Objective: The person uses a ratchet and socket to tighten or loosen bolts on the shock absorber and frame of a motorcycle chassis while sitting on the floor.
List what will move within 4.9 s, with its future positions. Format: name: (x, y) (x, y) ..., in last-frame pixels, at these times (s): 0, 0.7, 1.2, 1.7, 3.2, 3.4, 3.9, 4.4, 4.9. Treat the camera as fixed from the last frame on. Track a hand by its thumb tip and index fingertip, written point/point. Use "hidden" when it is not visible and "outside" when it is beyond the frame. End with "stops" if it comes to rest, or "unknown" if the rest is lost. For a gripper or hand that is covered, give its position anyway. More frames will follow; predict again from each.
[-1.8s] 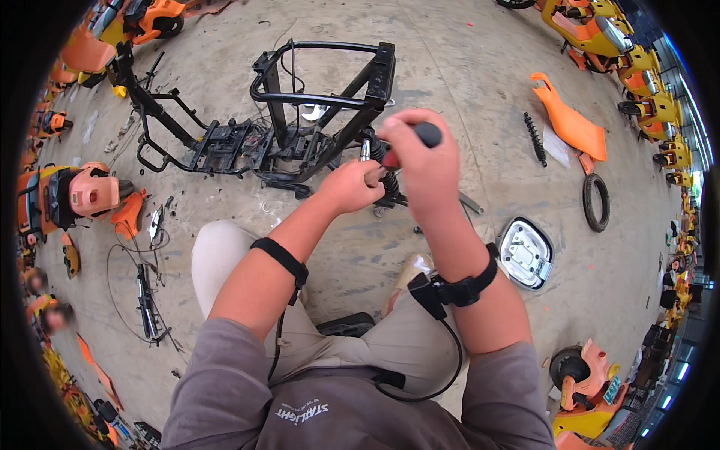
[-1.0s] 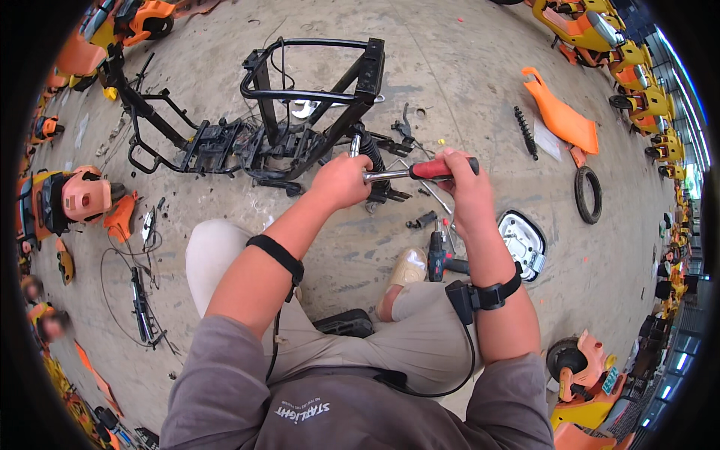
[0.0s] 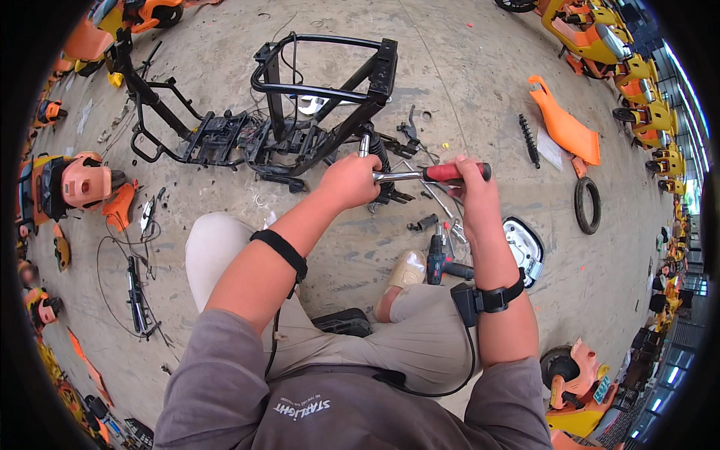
ratchet wrench with red and black handle: (428, 173) (384, 141) (418, 172) (385, 145) (393, 156) (408, 170) (403, 164) (410, 149) (409, 172)
right hand: (458, 157)/(449, 161) (361, 125)/(367, 128) (445, 153)/(439, 161) (361, 133)/(368, 136) (371, 148)/(379, 149) (422, 152)/(422, 157) (409, 144)/(411, 149) (385, 139)/(389, 142) (426, 155)/(424, 165)

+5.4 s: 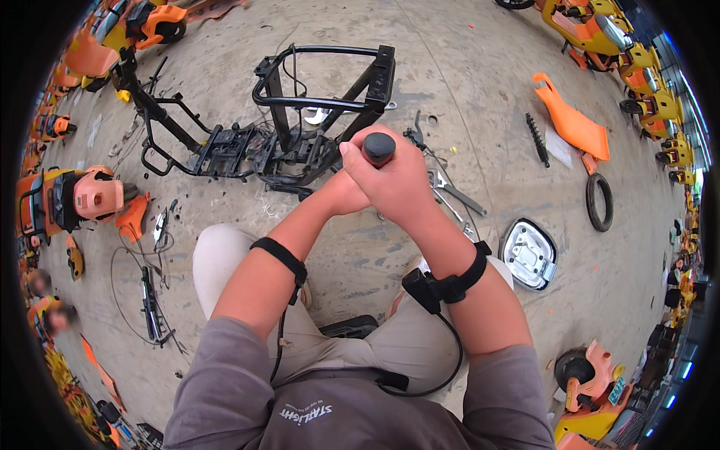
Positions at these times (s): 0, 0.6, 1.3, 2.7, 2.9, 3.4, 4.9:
ratchet wrench with red and black handle: (376, 154) (409, 178) (377, 156) (390, 163) (406, 181) (394, 161) (389, 142)
left hand: (393, 193)/(396, 165) (372, 194)/(376, 179) (386, 192)/(390, 168) (380, 193)/(385, 177) (373, 194)/(377, 179) (376, 194)/(377, 181) (360, 155)/(366, 170)
right hand: (346, 151)/(359, 151) (420, 164)/(421, 173) (349, 153)/(361, 153) (371, 162)/(382, 166) (408, 171)/(412, 179) (369, 160)/(378, 159) (383, 134)/(388, 143)

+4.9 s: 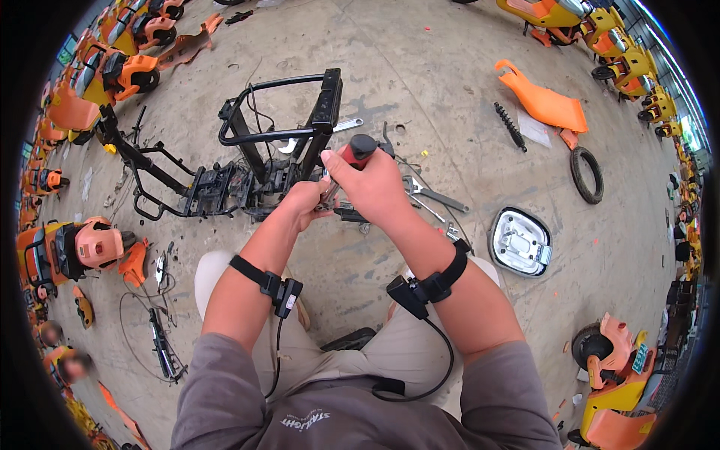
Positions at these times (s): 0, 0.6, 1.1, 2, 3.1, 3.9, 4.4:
ratchet wrench with red and black handle: (348, 160) (391, 184) (319, 164) (361, 164) (360, 171) (377, 184) (353, 165)
left hand: (327, 176)/(336, 189) (333, 176)/(341, 186) (341, 164)/(349, 170) (336, 180)/(341, 184) (339, 180)/(344, 187) (336, 176)/(340, 191) (337, 175)/(345, 182)
right hand: (330, 155)/(341, 162) (403, 163)/(400, 178) (295, 170)/(312, 168) (335, 159)/(340, 165) (338, 160)/(343, 166) (375, 167)/(379, 179) (320, 171)/(326, 167)

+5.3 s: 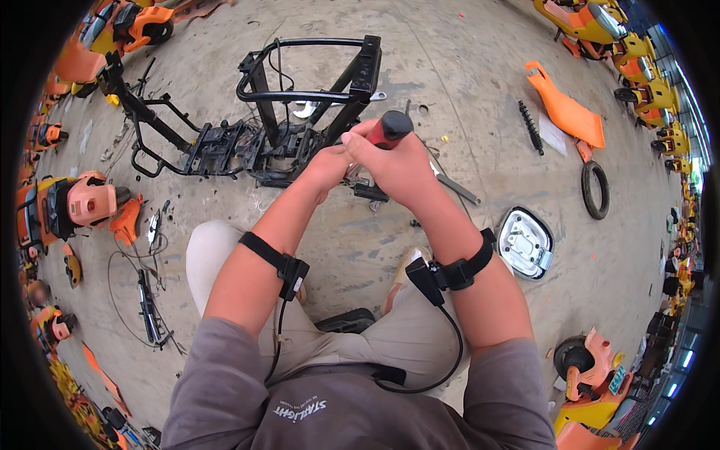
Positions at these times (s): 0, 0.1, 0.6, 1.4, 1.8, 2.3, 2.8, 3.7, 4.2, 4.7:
ratchet wrench with red and black handle: (377, 137) (386, 143) (405, 167) (407, 171) (399, 161) (395, 161) (402, 164) (410, 167) (378, 140) (406, 167)
right hand: (351, 138)/(354, 140) (361, 144)/(364, 147) (404, 156)/(405, 163) (407, 163)/(410, 171) (394, 151)/(397, 153) (388, 151)/(392, 157) (398, 153)/(402, 159) (409, 156)/(413, 167) (354, 147)/(361, 148) (402, 157)/(405, 165)

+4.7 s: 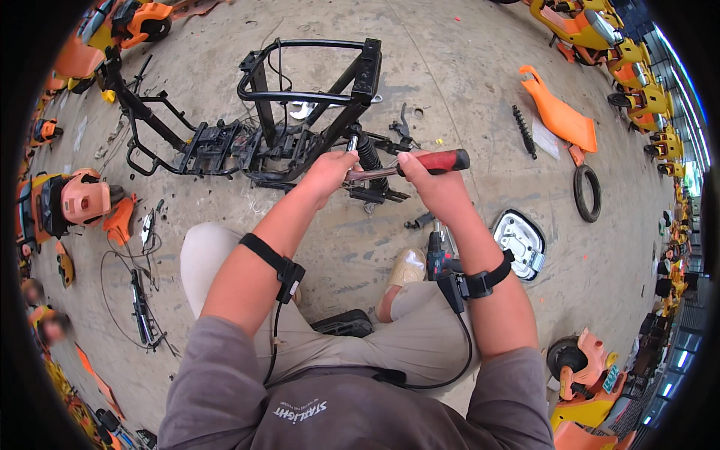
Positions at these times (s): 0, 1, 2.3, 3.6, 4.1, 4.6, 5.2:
ratchet wrench with red and black handle: (403, 169) (395, 161) (366, 144) (411, 171) (374, 147) (403, 170) (400, 166)
left hand: (355, 153)/(359, 169) (356, 151)/(359, 164) (357, 143)/(365, 154) (357, 153)/(361, 163) (356, 149)/(362, 155) (354, 152)/(359, 163) (355, 154)/(357, 165)
right hand: (400, 158)/(402, 166) (387, 149)/(393, 159) (343, 150)/(359, 156) (410, 162)/(416, 177) (354, 154)/(369, 160) (400, 160)/(406, 171) (404, 151)/(400, 151)

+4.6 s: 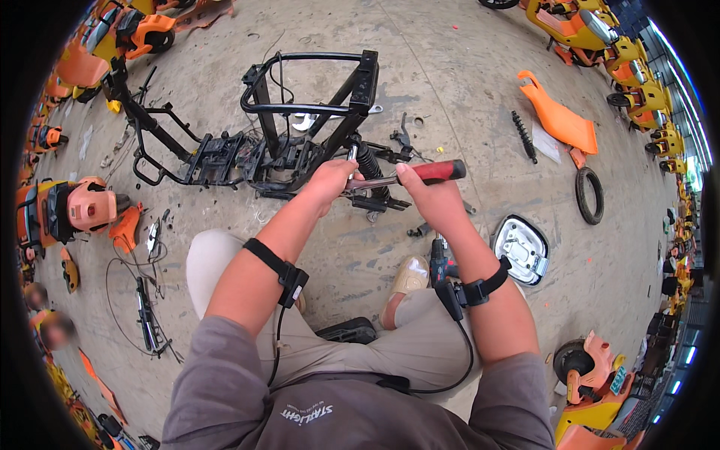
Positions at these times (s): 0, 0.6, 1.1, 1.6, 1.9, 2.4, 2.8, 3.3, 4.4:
ratchet wrench with red and black handle: (402, 178) (399, 174) (383, 148) (403, 174) (394, 172) (391, 159) (394, 174) (380, 159) (390, 173)
right hand: (398, 168)/(405, 179) (401, 158)/(398, 159) (367, 148)/(367, 148) (404, 163)/(405, 170) (391, 158)/(393, 166) (373, 157)/(379, 162) (392, 162)/(398, 174) (362, 158)/(370, 166) (395, 156)/(396, 158)

